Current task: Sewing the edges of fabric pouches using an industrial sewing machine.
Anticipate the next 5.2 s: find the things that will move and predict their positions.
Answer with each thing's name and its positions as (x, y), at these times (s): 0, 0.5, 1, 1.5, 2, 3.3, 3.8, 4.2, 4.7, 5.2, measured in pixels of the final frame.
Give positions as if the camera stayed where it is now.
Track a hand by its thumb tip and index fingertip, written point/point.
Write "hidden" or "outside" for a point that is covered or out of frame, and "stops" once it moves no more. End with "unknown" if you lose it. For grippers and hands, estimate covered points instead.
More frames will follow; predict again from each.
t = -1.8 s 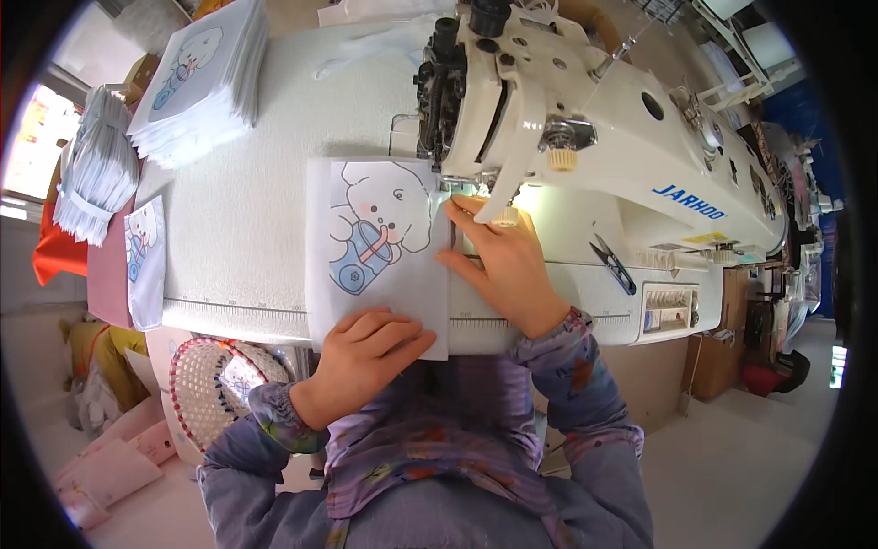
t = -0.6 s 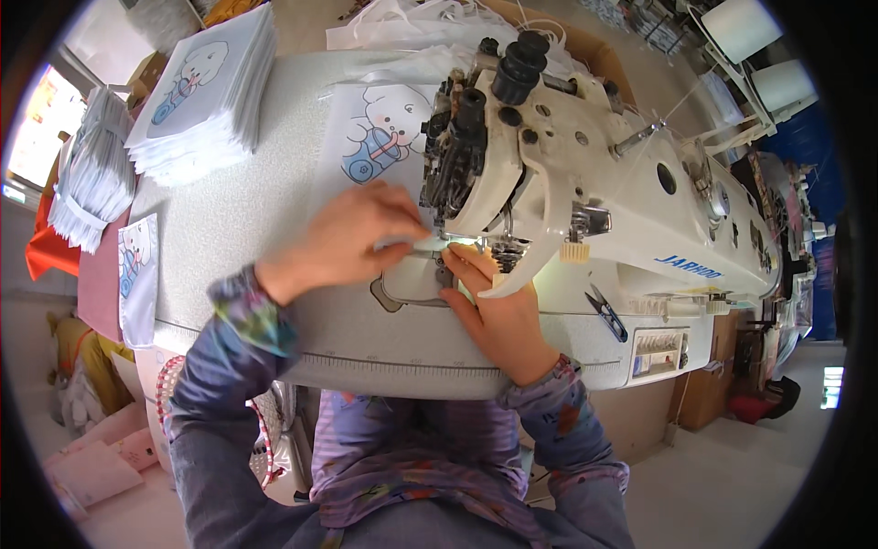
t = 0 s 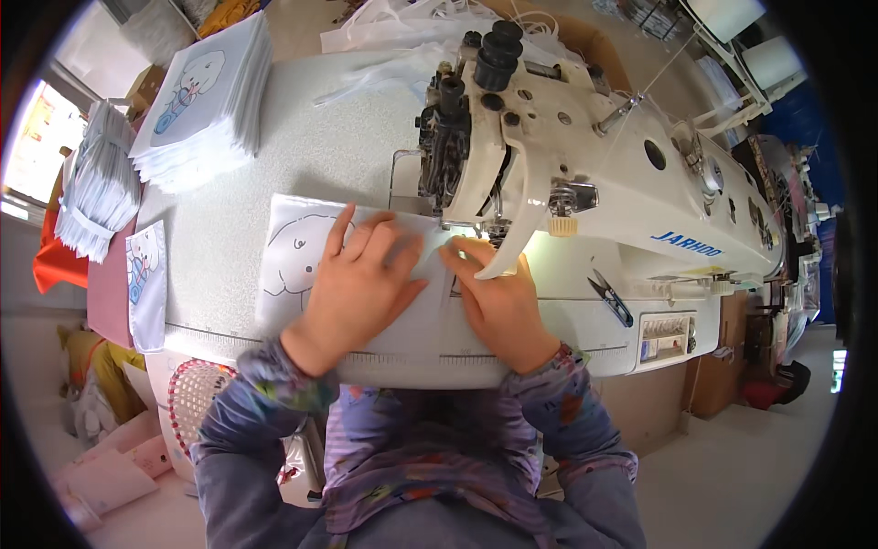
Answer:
white fabric pouch with cartoon puppy print: (351, 274) (355, 269) (359, 241) (385, 273) (404, 252) (364, 286) (362, 280) (364, 233) (364, 178) (359, 169)
left hand: (405, 280)/(413, 240) (398, 282)/(420, 262) (377, 256)/(412, 258) (397, 286)/(424, 251) (414, 319)/(431, 297) (431, 290)/(439, 248) (438, 296)/(435, 246) (398, 290)/(419, 283) (397, 226)/(419, 224) (276, 158)/(272, 133)
right hand: (469, 279)/(447, 253) (475, 287)/(444, 258) (473, 287)/(441, 254) (479, 281)/(447, 246) (478, 281)/(446, 255) (491, 262)/(467, 231) (482, 287)/(449, 259) (480, 284)/(446, 257) (478, 281)/(446, 255) (489, 273)/(461, 244)

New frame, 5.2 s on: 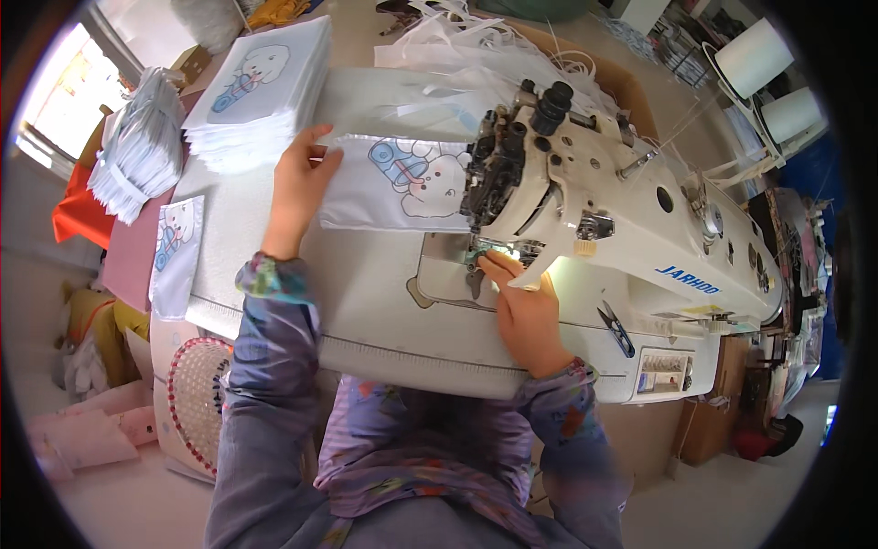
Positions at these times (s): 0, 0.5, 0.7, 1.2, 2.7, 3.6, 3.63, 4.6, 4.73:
white fabric pouch with cartoon puppy print: (401, 183) (176, 245) stops
white fabric pouch with cartoon puppy print: (254, 77) (254, 77) (254, 77) (255, 92) (399, 336) (408, 309) (407, 308) (416, 261) (414, 238)
left hand: (328, 159)/(327, 134) (144, 301)/(128, 299) (156, 253)/(126, 241) (252, 132)/(263, 105) (445, 263)/(441, 250) (440, 326)/(448, 308) (437, 337)/(444, 318) (422, 355)/(451, 335) (424, 334)/(453, 314)
right hand: (510, 295)/(488, 265) (516, 282)/(497, 254) (516, 280)/(499, 253) (511, 284)/(497, 260) (438, 374)/(457, 331) (455, 392)/(470, 338) (454, 392)/(469, 338) (470, 311)/(479, 267) (473, 309)/(478, 269)

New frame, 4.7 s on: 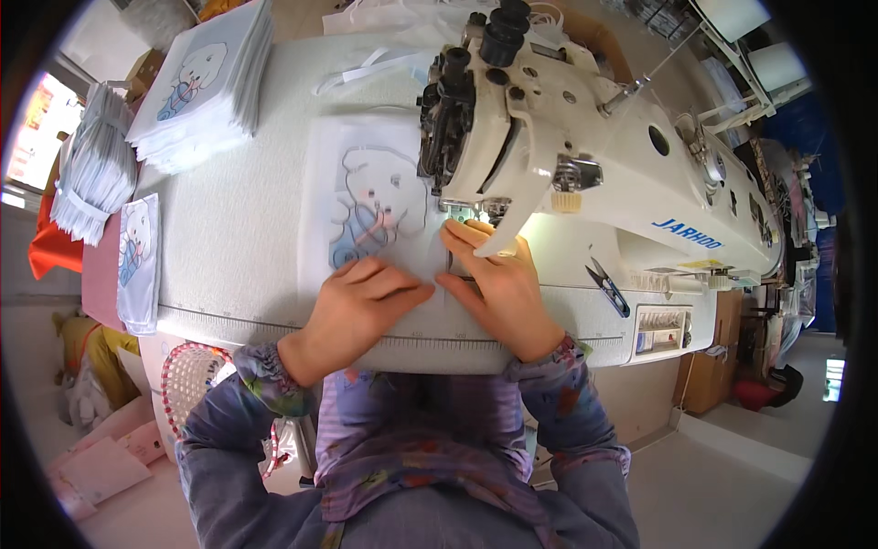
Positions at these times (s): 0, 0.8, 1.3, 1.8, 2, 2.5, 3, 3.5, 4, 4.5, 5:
white fabric pouch with cartoon puppy print: (372, 210) (374, 133) (345, 224) (356, 278) (355, 275) (352, 260) (353, 221) (392, 255) (396, 198) (392, 136) (357, 270)
left hand: (397, 312)/(426, 287) (403, 195)/(413, 184) (396, 245)/(410, 210) (418, 269)/(428, 222) (415, 279)/(426, 242) (389, 279)/(417, 269) (377, 234)/(419, 224) (418, 290)/(431, 249) (388, 282)/(418, 267) (389, 214)/(419, 212) (425, 279)/(435, 239)
right hand: (447, 279)/(447, 235) (452, 275)/(446, 236) (468, 265)/(452, 232) (466, 264)/(447, 239) (469, 272)/(447, 244) (471, 279)/(445, 249) (468, 269)/(441, 233) (469, 267)/(443, 233) (479, 269)/(443, 241) (481, 266)/(446, 232) (491, 252)/(487, 244)

